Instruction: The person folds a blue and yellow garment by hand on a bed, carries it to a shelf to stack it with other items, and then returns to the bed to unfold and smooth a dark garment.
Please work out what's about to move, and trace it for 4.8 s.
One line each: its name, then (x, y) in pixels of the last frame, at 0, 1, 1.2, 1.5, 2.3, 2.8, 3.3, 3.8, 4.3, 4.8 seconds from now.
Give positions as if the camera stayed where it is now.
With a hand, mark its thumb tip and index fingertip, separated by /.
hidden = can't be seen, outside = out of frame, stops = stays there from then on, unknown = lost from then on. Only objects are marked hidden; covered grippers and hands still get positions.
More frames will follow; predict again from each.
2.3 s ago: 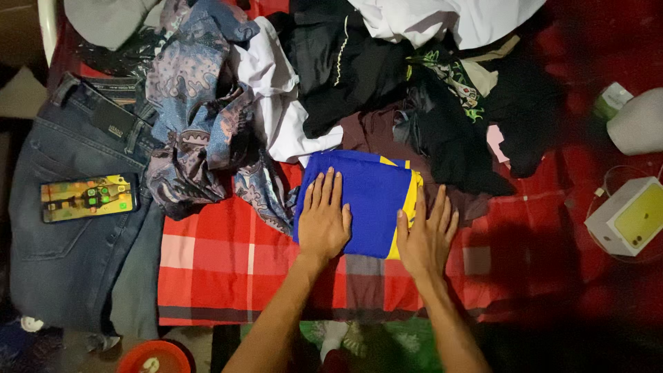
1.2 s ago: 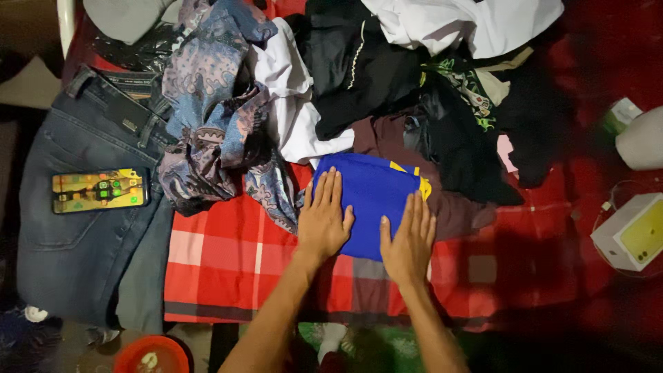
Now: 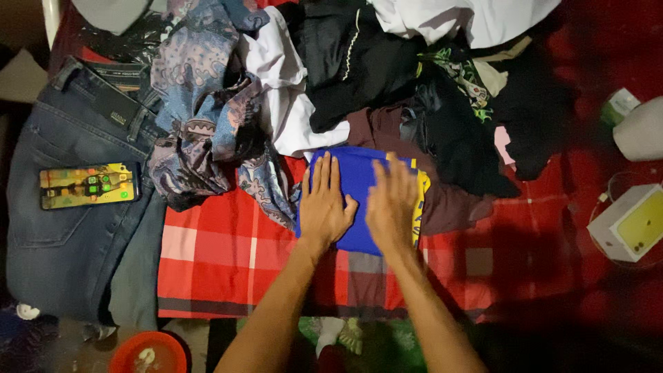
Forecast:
blue and yellow garment: (363, 199) (367, 201) (363, 200) (363, 199) (359, 197) (354, 196) (338, 211) (339, 207) (337, 211) (361, 229)
left hand: (348, 196)/(331, 159) (344, 187)/(326, 157) (342, 188)/(325, 159) (341, 192)/(326, 164) (352, 238)/(361, 251) (325, 187)/(308, 176) (315, 199)/(284, 174) (332, 220)/(325, 190) (324, 218)/(281, 195) (353, 258)/(326, 216)
right hand: (370, 190)/(379, 163) (354, 210)/(363, 180) (354, 208)/(363, 179) (367, 201)/(380, 173) (379, 201)/(391, 178) (414, 210)/(418, 186) (402, 216)/(403, 196) (333, 221)/(339, 192) (367, 220)/(382, 197) (392, 236)/(408, 211)

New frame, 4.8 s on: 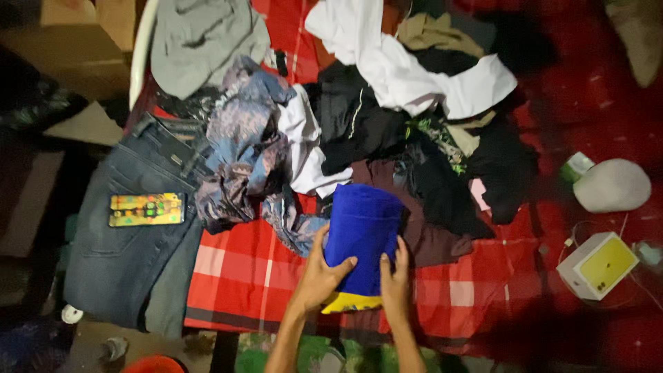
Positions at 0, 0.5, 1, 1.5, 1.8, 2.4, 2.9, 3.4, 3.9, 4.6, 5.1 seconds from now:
blue and yellow garment: (360, 245) (381, 276) (388, 295) (423, 322) outside outside outside outside hidden hidden hidden
left hand: (354, 260)/(335, 231) (366, 289)/(358, 246) (361, 310)/(361, 267) (398, 322)/(407, 289) outside/(507, 370) outside outside outside unknown
right hand: (384, 254)/(397, 236) (428, 282)/(396, 275) (436, 308)/(410, 289) (456, 362)/(467, 341) outside outside outside unknown

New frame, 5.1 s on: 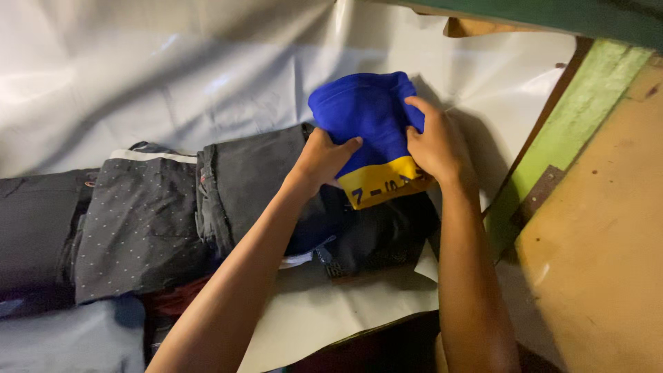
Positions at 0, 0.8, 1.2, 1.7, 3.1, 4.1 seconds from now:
blue and yellow garment: (373, 137) (397, 152) (390, 153) (397, 151) (407, 154) (405, 159)
left hand: (360, 139)/(345, 136) (373, 148)/(372, 121) (364, 145)/(359, 133) (373, 141)/(369, 128) (369, 129)/(356, 120) (367, 134)/(355, 125)
right hand: (409, 128)/(410, 99) (380, 138)/(382, 119) (372, 142)/(375, 123) (381, 137)/(388, 124) (377, 136)/(383, 123) (374, 133)/(377, 119)

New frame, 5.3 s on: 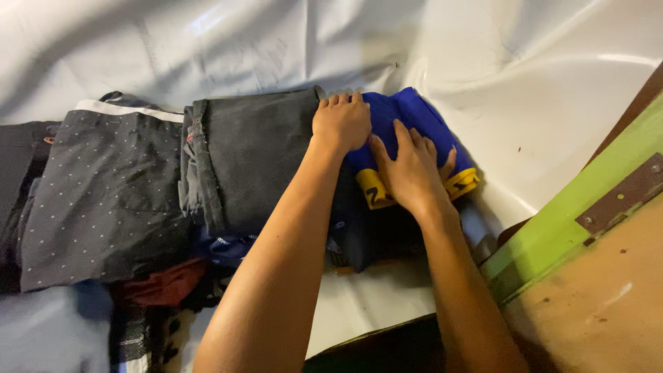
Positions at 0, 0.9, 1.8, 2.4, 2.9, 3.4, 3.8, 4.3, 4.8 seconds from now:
left hand: (365, 109)/(354, 98) (359, 120)/(361, 103) (347, 132)/(350, 114) (320, 138)/(320, 123) (43, 316)/(66, 258) unknown
right hand: (373, 143)/(399, 123) (369, 126)/(377, 106) (361, 110)/(368, 102) (324, 136)/(329, 119) (79, 295)/(72, 239) unknown

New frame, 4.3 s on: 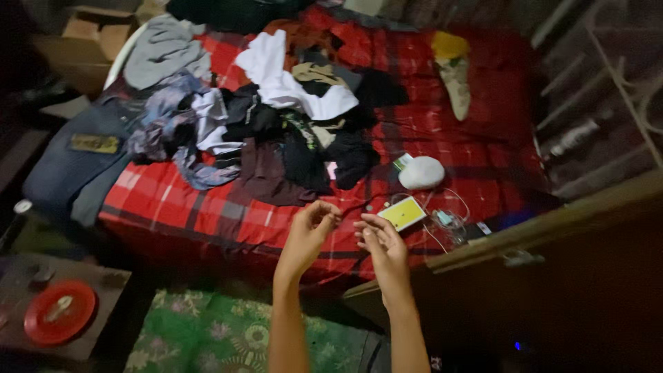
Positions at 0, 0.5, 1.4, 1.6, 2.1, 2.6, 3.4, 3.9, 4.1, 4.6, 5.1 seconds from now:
black T-shirt with cards and dice print: (302, 153) (302, 153) (302, 153) (302, 153) (302, 153) (310, 138) (268, 116) (247, 34) (261, 60) (254, 112) outside
left hand: (333, 214)/(338, 215) (301, 190)/(303, 184) (230, 140)/(228, 137) (237, 123)/(237, 120) (250, 115)/(253, 115) (254, 135)/(254, 130) (227, 61)/(231, 69) outside (205, 19)/(207, 16) (207, 99)/(213, 99) outside
right hand: (365, 230)/(362, 217) (332, 188)/(326, 184) (280, 119)/(276, 119) (270, 110)/(266, 111) (283, 109)/(285, 104) (281, 119)/(283, 119) (245, 79)/(248, 85) outside (276, 22)/(273, 20) (238, 103)/(244, 98) outside

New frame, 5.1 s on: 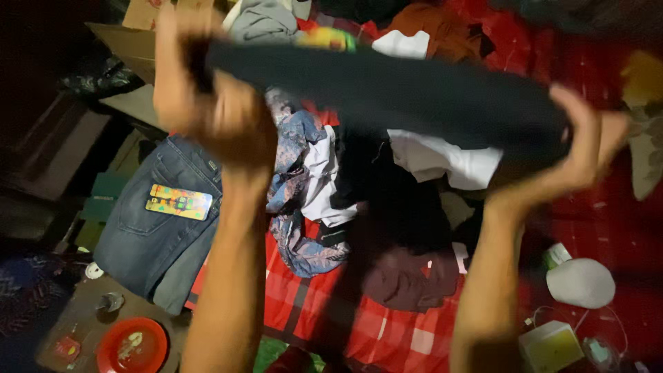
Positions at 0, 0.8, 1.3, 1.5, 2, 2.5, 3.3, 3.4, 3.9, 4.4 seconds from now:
black T-shirt with cards and dice print: (383, 104) (341, 257) (341, 252) (337, 256) (367, 155) (330, 199) (419, 74) (419, 77) (348, 192) (344, 223)
left hand: (223, 67)/(229, 52) (307, 228)/(299, 218) (317, 244)/(322, 242) (288, 235)/(299, 236) (302, 155)/(289, 120) (299, 220)/(295, 209) (323, 37)/outside (304, 54)/(297, 4) (286, 240)/(289, 244) (269, 290)/(265, 289)
right hand: (528, 117)/(532, 96) (379, 235)/(381, 224) (359, 228)/(342, 237) (383, 236)/(371, 232) (452, 161)/(464, 153) (355, 235)/(367, 233) (490, 81)/(510, 62) (484, 95)/(508, 86) (387, 260)/(383, 256) (395, 310)/(400, 309)

